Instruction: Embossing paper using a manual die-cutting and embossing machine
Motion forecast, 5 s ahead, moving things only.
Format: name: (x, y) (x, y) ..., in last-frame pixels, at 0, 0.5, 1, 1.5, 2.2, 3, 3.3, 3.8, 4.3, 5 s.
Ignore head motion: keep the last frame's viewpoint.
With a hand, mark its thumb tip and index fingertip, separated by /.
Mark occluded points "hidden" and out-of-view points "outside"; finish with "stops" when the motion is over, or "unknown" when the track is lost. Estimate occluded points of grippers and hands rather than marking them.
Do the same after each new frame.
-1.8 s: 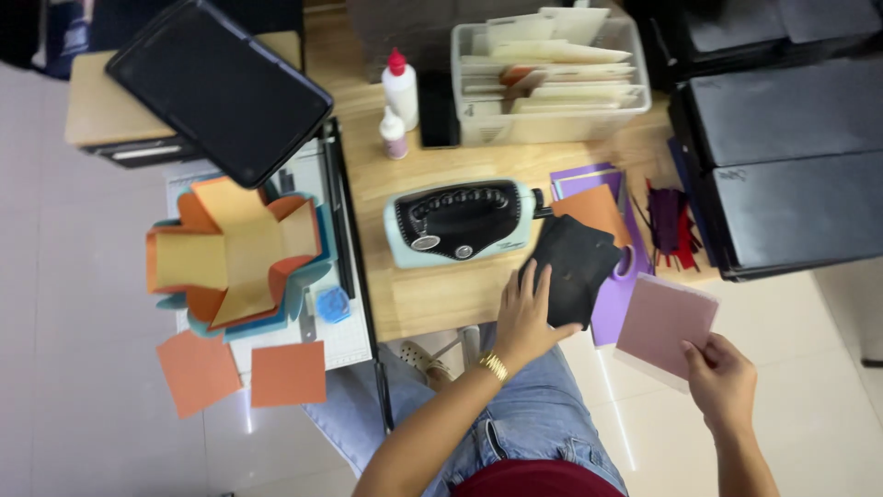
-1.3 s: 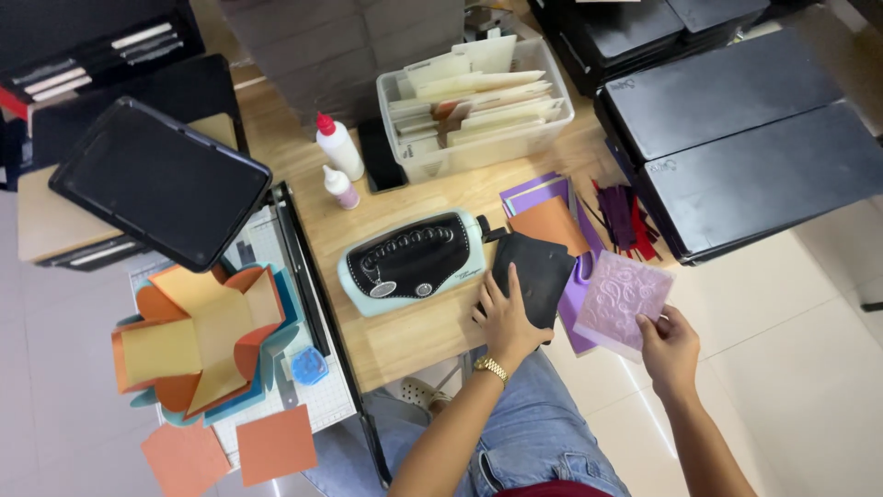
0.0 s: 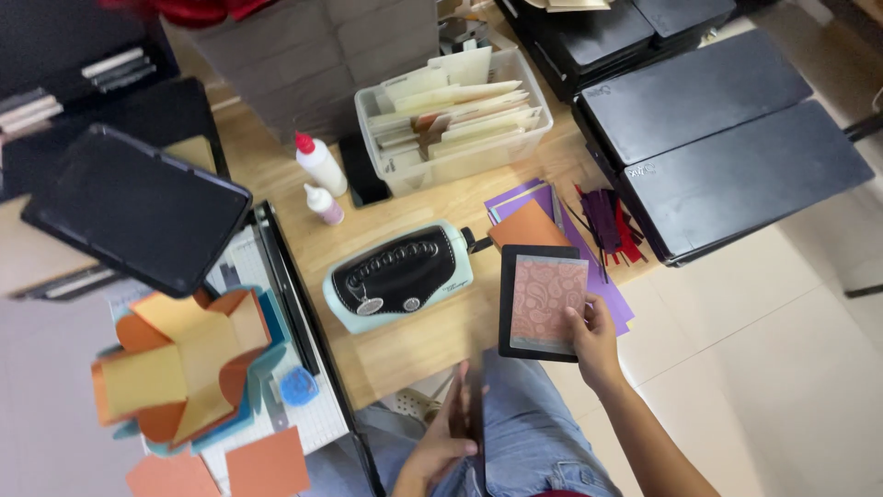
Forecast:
paisley embossing folder with orange paper: (548, 302) (522, 314) (468, 358) (456, 365) (457, 368) (486, 367) hidden hidden hidden hidden
black cutting plate: (476, 414) (446, 415) (381, 412) (388, 416) (389, 410) (423, 379) (435, 382) (444, 376) (445, 384) (410, 366)
black cutting plate: (538, 304) (514, 313) (462, 362) (453, 367) (455, 370) (484, 365) (496, 361) hidden hidden hidden
left hand: (477, 448)/(465, 366) (432, 425)/(440, 395) (384, 395)/(395, 394) (390, 407)/(391, 388) (391, 406)/(399, 385) (403, 393)/(408, 361) (402, 392)/(402, 361) (413, 383)/(410, 354) (443, 389)/(420, 360) (408, 366)/(399, 371)
right hand: (569, 309)/(571, 298) (545, 317)/(554, 276) (499, 356)/(484, 317) (479, 371)/(473, 321) (482, 370)/(464, 327) (488, 343)/(464, 344) (497, 340)/(475, 334) (481, 351)/(470, 340) (481, 359)/(469, 343) (441, 346)/(435, 341)

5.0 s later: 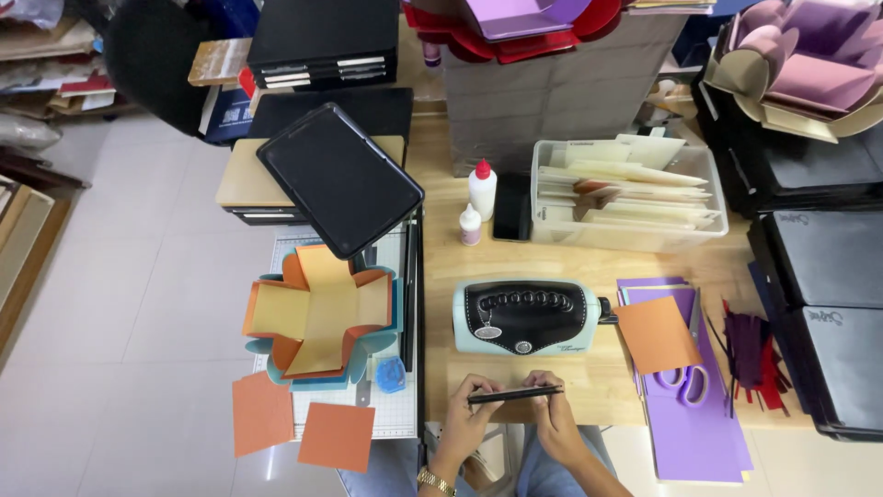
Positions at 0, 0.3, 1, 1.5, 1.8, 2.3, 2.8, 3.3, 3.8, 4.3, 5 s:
black cutting plate: (515, 395) (513, 380) (528, 410) (527, 401) (525, 397) (522, 401) (518, 431) (519, 432) (517, 436) (517, 434) (517, 427)
mint and black embossing machine: (526, 316) (526, 316) (526, 316) (526, 316) (526, 316) (523, 329) (519, 356) (521, 352) stops
left hand: (502, 395)/(492, 395) (506, 394)/(488, 373) (517, 411)/(507, 388) (517, 387)/(509, 367) (515, 379)/(507, 360) (512, 381)/(504, 360) (507, 409)/(500, 385) (516, 410)/(493, 385) (513, 449)/(504, 430) (512, 446)/(505, 431) (513, 434)/(502, 421)
right hand: (539, 391)/(532, 384) (539, 379)/(537, 375) (550, 390)/(541, 390) (549, 369)/(540, 365) (551, 337)/(571, 310) (517, 315)/(516, 293) (513, 343)/(514, 322) (551, 340)/(560, 295) (596, 387)/(592, 373) (632, 427)/(619, 404) (597, 361)/(595, 352)

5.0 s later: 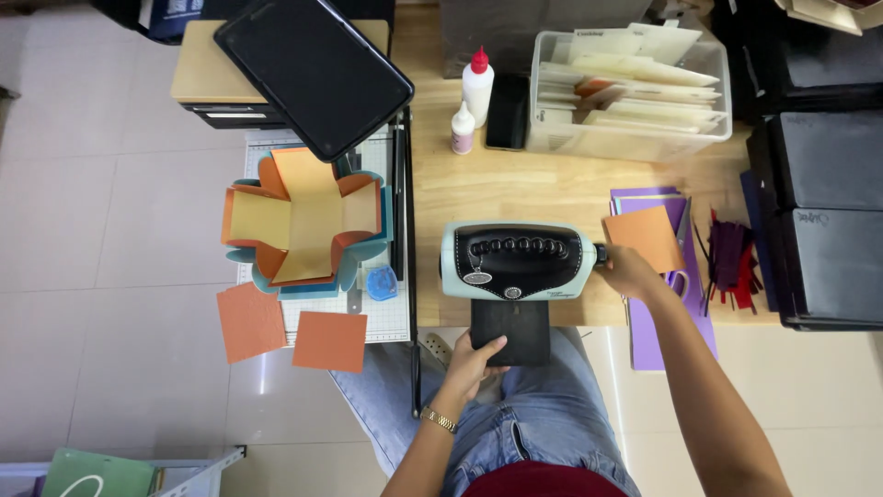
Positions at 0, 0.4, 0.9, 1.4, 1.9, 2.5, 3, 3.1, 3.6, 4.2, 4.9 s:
left hand: (507, 337)/(496, 327) (507, 337)/(495, 325) (506, 335)/(490, 316) (504, 335)/(490, 316) (502, 333)/(487, 311) (495, 331)/(478, 306) (499, 328)/(487, 306) (501, 329)/(487, 307) (500, 325)/(485, 301) (559, 245)/(545, 232) (568, 225)/(547, 249)
right hand: (591, 268)/(590, 261) (639, 313)/(620, 304) (631, 224)/(623, 186) (627, 228)/(618, 195) (516, 238)/(529, 243) (517, 237)/(530, 241) (516, 229)/(526, 233) (516, 227)/(525, 231) (514, 227)/(525, 229) (629, 221)/(632, 192) unknown

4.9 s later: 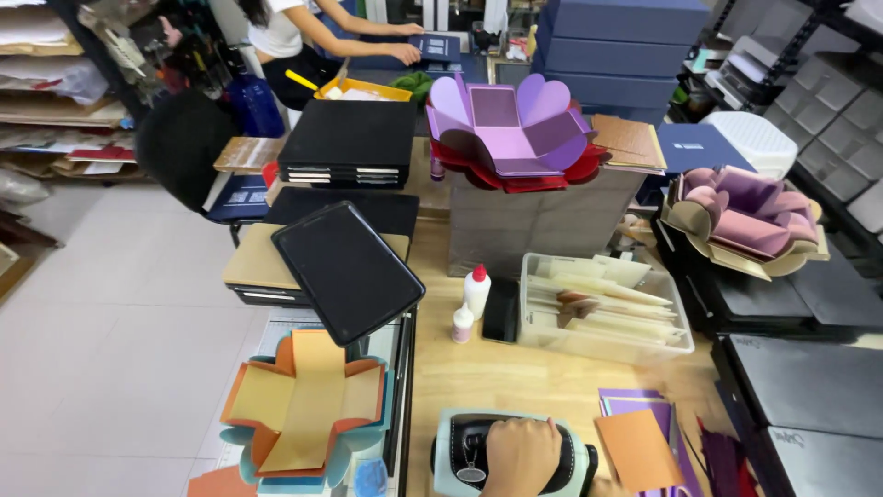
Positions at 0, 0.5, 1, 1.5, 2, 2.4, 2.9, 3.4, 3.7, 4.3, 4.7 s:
left hand: (554, 422)/(535, 446) (552, 424)/(535, 450) (546, 422)/(537, 439) (545, 421)/(535, 444) (549, 419)/(539, 436) (549, 423)/(537, 442) (549, 422)/(537, 438) (550, 422)/(537, 438) (551, 425)/(538, 439) (557, 436)/(537, 446) (557, 440)/(540, 449)

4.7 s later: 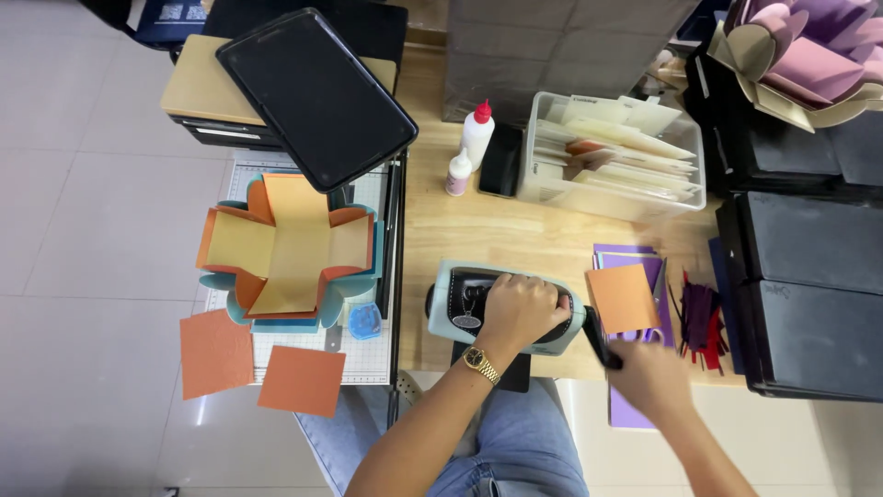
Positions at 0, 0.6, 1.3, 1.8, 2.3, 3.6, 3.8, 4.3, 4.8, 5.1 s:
right hand: (610, 366)/(613, 350) (601, 372)/(611, 376) (606, 376)/(608, 362) (581, 296)/(577, 301) (619, 334)/(626, 339) (583, 289)/(581, 291) (575, 356)/(584, 357) (628, 306)/(626, 302) (590, 322)/(583, 286) (568, 324)/(573, 312)

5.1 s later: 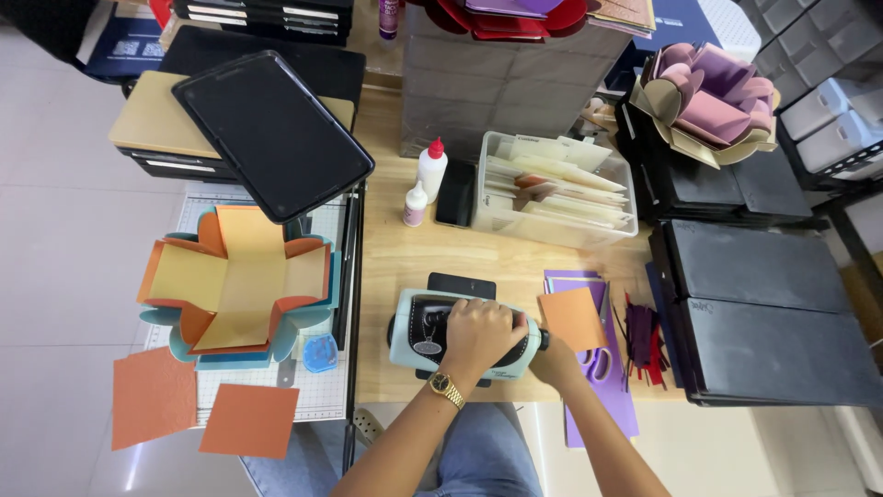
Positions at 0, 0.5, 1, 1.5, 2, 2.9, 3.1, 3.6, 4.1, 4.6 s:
right hand: (525, 347)/(530, 335) (577, 328)/(579, 333) (526, 385)/(535, 379) (575, 303)/(571, 305) (537, 371)/(541, 365) (534, 385)/(543, 382) (561, 396)/(565, 386) (540, 314)/(536, 302) (575, 382)/(575, 383) (538, 386)/(539, 381)

